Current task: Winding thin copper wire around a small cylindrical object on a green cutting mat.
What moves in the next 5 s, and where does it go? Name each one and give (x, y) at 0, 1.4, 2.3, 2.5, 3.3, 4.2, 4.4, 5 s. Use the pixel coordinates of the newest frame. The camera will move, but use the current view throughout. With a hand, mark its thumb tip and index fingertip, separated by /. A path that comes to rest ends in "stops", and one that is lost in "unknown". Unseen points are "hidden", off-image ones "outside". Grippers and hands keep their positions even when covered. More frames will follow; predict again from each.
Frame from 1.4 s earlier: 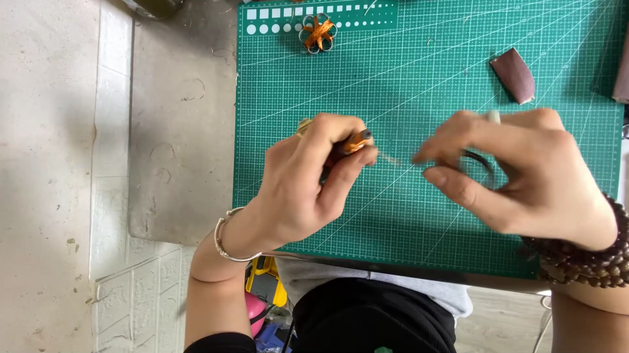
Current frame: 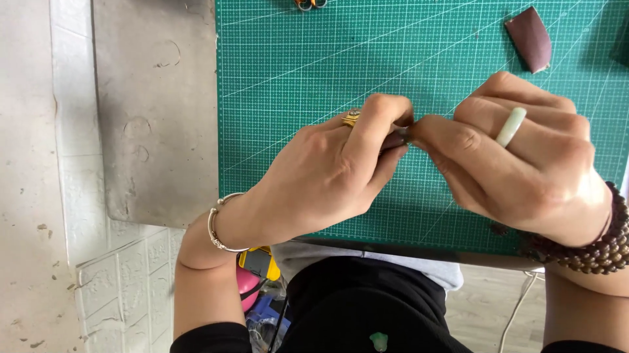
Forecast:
dark brown rod with copper-wrapped tip: (390, 142) (354, 173) (349, 181) (364, 185) (350, 181) (354, 183) (355, 183) (339, 190)
small ring bobbin of copper wire: hidden (446, 190) (431, 198) (418, 208) (428, 175) (393, 152) (404, 157) (394, 146)
left hand: (403, 146)/(401, 124) (385, 172)/(395, 153) (385, 180)/(392, 153) (392, 191)/(397, 150) (395, 178)/(412, 168) (410, 191)/(418, 178) (405, 191)/(417, 178) (394, 192)/(403, 183)
right hand: (417, 126)/(424, 128) (446, 159)/(446, 147) (428, 152)/(438, 150) (410, 166)/(418, 164) (428, 181)/(420, 167) (419, 168)/(425, 179) (442, 169)/(428, 181) (406, 203)/(416, 167)

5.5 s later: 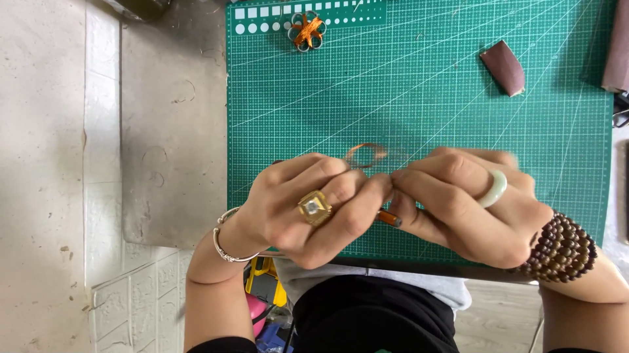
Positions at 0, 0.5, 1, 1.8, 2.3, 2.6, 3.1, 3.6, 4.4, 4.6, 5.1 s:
dark brown rod with copper-wrapped tip: (339, 193) (337, 181) (359, 169) (362, 155) (319, 142) (339, 142) (346, 148) (317, 127) (292, 130) (312, 130) (326, 129)
small ring bobbin of copper wire: (366, 155) (392, 122) (390, 136) (386, 155) (388, 138) (384, 177) (394, 171) (402, 135) (411, 91) hidden hidden
left hand: (381, 189)/(380, 181) (355, 171)/(353, 148) (371, 156)/(369, 147) (370, 139)/(362, 137) (345, 129)/(335, 124) (366, 131)/(356, 124) (376, 146)/(375, 120) (338, 109)/(324, 104) (312, 114)/(303, 112) (335, 121)/(324, 110) (359, 127)/(347, 131)
right hand: (393, 197)/(399, 180) (414, 123)/(417, 92) (389, 146)/(402, 155) (408, 107)/(417, 118) (398, 101)/(404, 41) (373, 128)/(381, 128) (390, 114)/(392, 120) (403, 83)/(405, 92) (428, 50)/(427, 56) (439, 41)/(451, 15) (370, 119)/(373, 114)

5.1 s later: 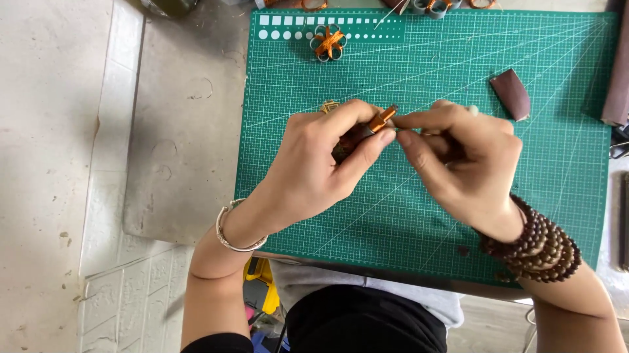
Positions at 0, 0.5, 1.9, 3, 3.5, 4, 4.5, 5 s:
dark brown rod with copper-wrapped tip: (358, 136) (353, 123) (360, 155) (376, 162) (373, 168) (373, 168) (372, 165) (373, 159)
left hand: (391, 137)/(377, 140) (378, 126)/(377, 118) (390, 136)/(401, 132) (403, 178)/(410, 152) (397, 163)/(417, 147) (409, 154)/(421, 141) (411, 151)/(422, 147) (407, 152)/(425, 151)
right hand: (397, 131)/(400, 127) (399, 137)/(398, 133) (414, 140)/(418, 135) (414, 171)/(433, 160) (423, 170)/(445, 162) (425, 164)/(446, 165) (427, 163)/(454, 172) (425, 170)/(454, 175)

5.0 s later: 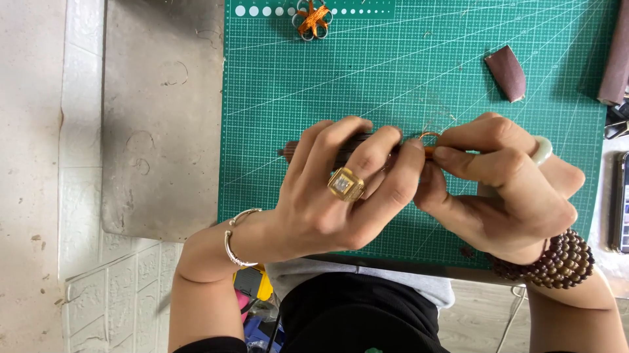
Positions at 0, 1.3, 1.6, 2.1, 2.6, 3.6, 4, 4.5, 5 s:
dark brown rod with copper-wrapped tip: (360, 152) (358, 157) (360, 157) (359, 160) (365, 177) (378, 167) (375, 165) (374, 175) (376, 180)
small ring bobbin of copper wire: (429, 141) (429, 141) (429, 141) (429, 141) (427, 141) (428, 150) (429, 154) (435, 151) (441, 150)
left hand: (397, 147)/(417, 144) (412, 140)/(416, 133) (423, 145)/(418, 135) (419, 147)/(398, 158) (429, 187)/(401, 177) (410, 170)/(406, 141) (412, 156)/(403, 143) (415, 175)/(407, 144) (416, 174)/(412, 155)
right hand: (416, 162)/(448, 167) (421, 152)/(451, 171) (422, 151)/(456, 168) (431, 159)/(445, 152) (430, 179)/(440, 169) (437, 144)/(433, 139) (455, 150)/(449, 118) (421, 148)/(424, 145) (437, 115)/(449, 114)

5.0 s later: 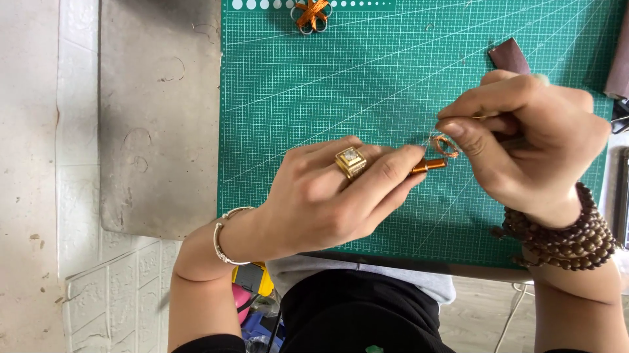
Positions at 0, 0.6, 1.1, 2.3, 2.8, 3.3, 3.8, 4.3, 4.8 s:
small ring bobbin of copper wire: (445, 146) (468, 143) (483, 142) (456, 147) stops
left hand: (420, 172)/(416, 152) (405, 177)/(407, 143) (408, 174)/(398, 162) (413, 191)/(428, 157) (410, 196)/(426, 165) (400, 171)/(433, 156) (416, 171)/(424, 169) (412, 170)/(432, 163) (412, 182)/(419, 159)
right hand: (442, 110)/(454, 109) (434, 158)/(422, 160) (415, 96)/(418, 102) (431, 170)/(454, 159) (433, 186)/(462, 169) (430, 178)/(457, 181) (436, 181)/(462, 183) (443, 179)/(467, 188) (441, 193)/(440, 115)

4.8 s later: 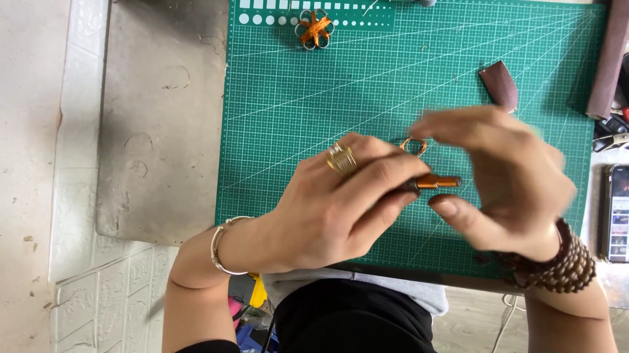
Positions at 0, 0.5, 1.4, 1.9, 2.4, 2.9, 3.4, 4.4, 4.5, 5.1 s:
dark brown rod with copper-wrapped tip: (388, 192) (372, 147) (372, 154) (370, 168) (373, 174) (369, 165) (367, 167) (383, 187) (382, 188) (371, 187)
left hand: (411, 190)/(417, 169) (404, 155)/(411, 131) (401, 148)/(392, 138) (406, 157)/(400, 155) (419, 171)/(413, 171) (405, 149)/(412, 156) (401, 143)/(409, 154) (411, 188)/(410, 173) (410, 188)/(409, 169) (398, 169)/(409, 169)
right hand: (438, 201)/(437, 129) (430, 146)/(432, 142) (418, 150)/(424, 151) (421, 144)/(428, 153) (426, 154)/(432, 162) (432, 166)/(442, 145) (422, 161)/(430, 157) (426, 168)/(447, 169) (423, 172)/(445, 170) (418, 175)/(443, 183)

